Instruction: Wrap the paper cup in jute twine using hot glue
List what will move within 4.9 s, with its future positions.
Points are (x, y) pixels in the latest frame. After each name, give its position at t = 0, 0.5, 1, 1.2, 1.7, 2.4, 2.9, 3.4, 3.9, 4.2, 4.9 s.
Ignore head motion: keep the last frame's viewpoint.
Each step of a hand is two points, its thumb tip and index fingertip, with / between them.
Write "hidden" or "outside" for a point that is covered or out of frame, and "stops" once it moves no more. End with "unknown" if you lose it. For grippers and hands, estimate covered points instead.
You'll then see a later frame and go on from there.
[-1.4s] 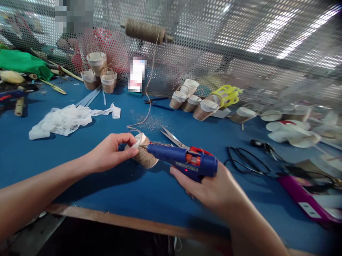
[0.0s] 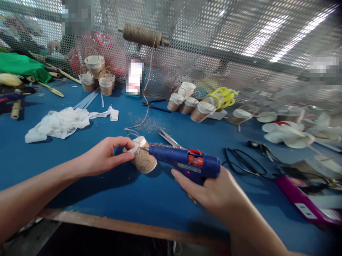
blue hot glue gun: (189, 161) (190, 157) (189, 151) (188, 152) (188, 152) (188, 152) (188, 151) (188, 153) (188, 152) (187, 158) (188, 159)
right hand: (172, 169)/(184, 179) (172, 165)/(183, 177) (174, 161)/(196, 184) (175, 162)/(188, 177) (174, 162)/(182, 172) (174, 163)/(181, 172) (174, 162)/(181, 172) (173, 163)/(176, 169) (173, 164)/(178, 171) (171, 166)/(178, 174) (172, 166)/(185, 178)

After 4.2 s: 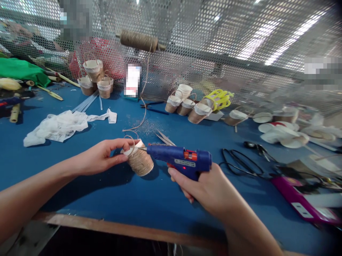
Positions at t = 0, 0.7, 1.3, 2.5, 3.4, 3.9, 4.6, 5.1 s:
twine-wrapped paper cup: (140, 159) (140, 159) hidden (140, 159) (140, 160) (141, 164) (141, 167) (144, 171)
blue hot glue gun: (183, 159) (183, 160) (180, 154) (181, 152) (184, 129) (184, 138) stops
right hand: (167, 167)/(174, 175) (168, 167)/(182, 179) (167, 164)/(177, 173) (168, 161)/(175, 171) (183, 131)/(183, 137) (143, 125)/(143, 141) (153, 142)/(160, 148) (152, 143)/(154, 147)

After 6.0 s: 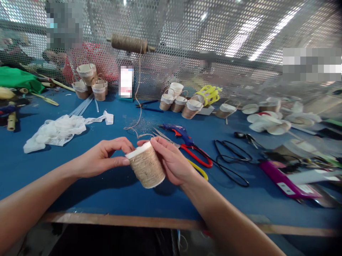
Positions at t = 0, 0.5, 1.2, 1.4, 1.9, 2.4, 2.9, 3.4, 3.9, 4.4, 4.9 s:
twine-wrapped paper cup: (146, 166) (155, 149) (150, 154) (149, 155) (145, 160) (145, 162) (143, 163) (142, 163) (145, 165) (143, 154) (141, 150)
blue hot glue gun: (178, 132) (178, 132) (178, 132) (178, 132) (178, 132) (178, 132) (178, 132) (178, 132) (178, 132) (177, 132) (179, 118)
jute twine strand: (137, 124) (138, 122) (136, 124) (136, 125) (138, 124) (138, 125) (136, 126) (136, 126) (139, 123) (134, 117) (134, 117)
left hand: (129, 160)/(131, 162) (124, 136)/(120, 143) (126, 143)/(123, 147) (123, 135)/(118, 149) (120, 131)/(123, 138) (148, 159)/(143, 161) (141, 162)/(136, 163) (141, 156)/(137, 162) (141, 158)/(139, 164) (138, 152)/(135, 155) (131, 148)/(129, 151)
right hand: (150, 137)/(152, 145) (158, 128)/(155, 133) (157, 131)/(158, 138) (157, 131)/(157, 139) (151, 138)/(153, 143) (144, 146)/(149, 151) (146, 145)/(150, 151) (144, 147)/(149, 152) (146, 138)/(147, 139) (181, 130)/(183, 133) (171, 130)/(176, 133)

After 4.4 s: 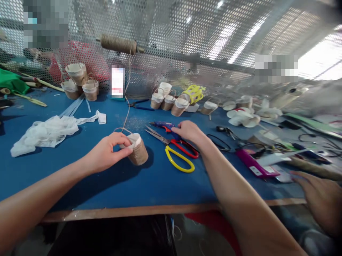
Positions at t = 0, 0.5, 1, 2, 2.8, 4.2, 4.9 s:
blue hot glue gun: (168, 128) (168, 115) (164, 144) (165, 146) (167, 145) (167, 142) (166, 142)
left hand: (133, 148)/(129, 151) (126, 144)/(124, 148) (124, 143)/(122, 148) (124, 143)/(125, 148) (124, 143)/(123, 148) (124, 144)/(125, 148) (123, 144)/(127, 145)
right hand: (171, 127)/(173, 129) (162, 126)/(166, 129) (152, 152)/(160, 157) (152, 155)/(155, 155) (155, 152)/(157, 157) (156, 153)/(163, 161) (154, 151)/(162, 158)

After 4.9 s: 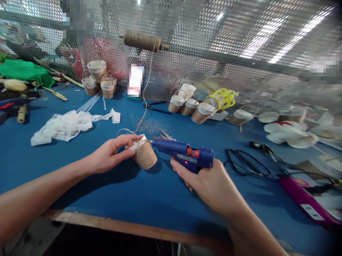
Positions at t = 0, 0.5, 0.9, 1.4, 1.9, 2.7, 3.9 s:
blue hot glue gun: (186, 154) (182, 161) (186, 153) (187, 153) (187, 155) (187, 157) (185, 150)
left hand: (135, 149)/(139, 150) (135, 149)/(137, 153) (134, 150)/(133, 156) stops
right hand: (170, 163)/(179, 174) (168, 167)/(171, 169) (172, 160)/(180, 174) (171, 160)/(183, 173) (171, 162)/(187, 175) (170, 164)/(179, 171) (171, 158)/(182, 171)

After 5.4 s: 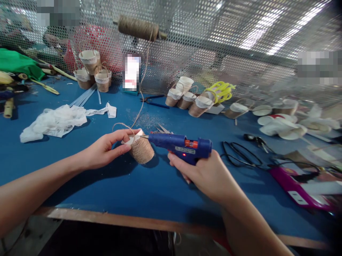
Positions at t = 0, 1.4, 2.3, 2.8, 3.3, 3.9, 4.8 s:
twine-wrapped paper cup: (141, 148) (140, 151) (142, 163) (141, 168) (143, 172) (145, 177) (134, 162)
blue hot glue gun: (183, 146) (176, 124) (178, 127) (180, 130) stops
jute twine strand: (141, 112) (141, 112) (146, 117) (144, 118) (145, 118) (146, 114) (142, 115)
left hand: (131, 146)/(127, 151) (131, 147)/(125, 153) (134, 154)/(133, 160) (133, 155)/(133, 163) (131, 157)/(131, 166) (129, 157)/(131, 165) (137, 157)/(137, 155)
right hand: (168, 154)/(177, 164) (176, 125)/(180, 130) (156, 135)/(159, 138) (156, 141)/(158, 145) (153, 143)/(158, 149) (158, 146)/(165, 151) (145, 144)/(151, 151)

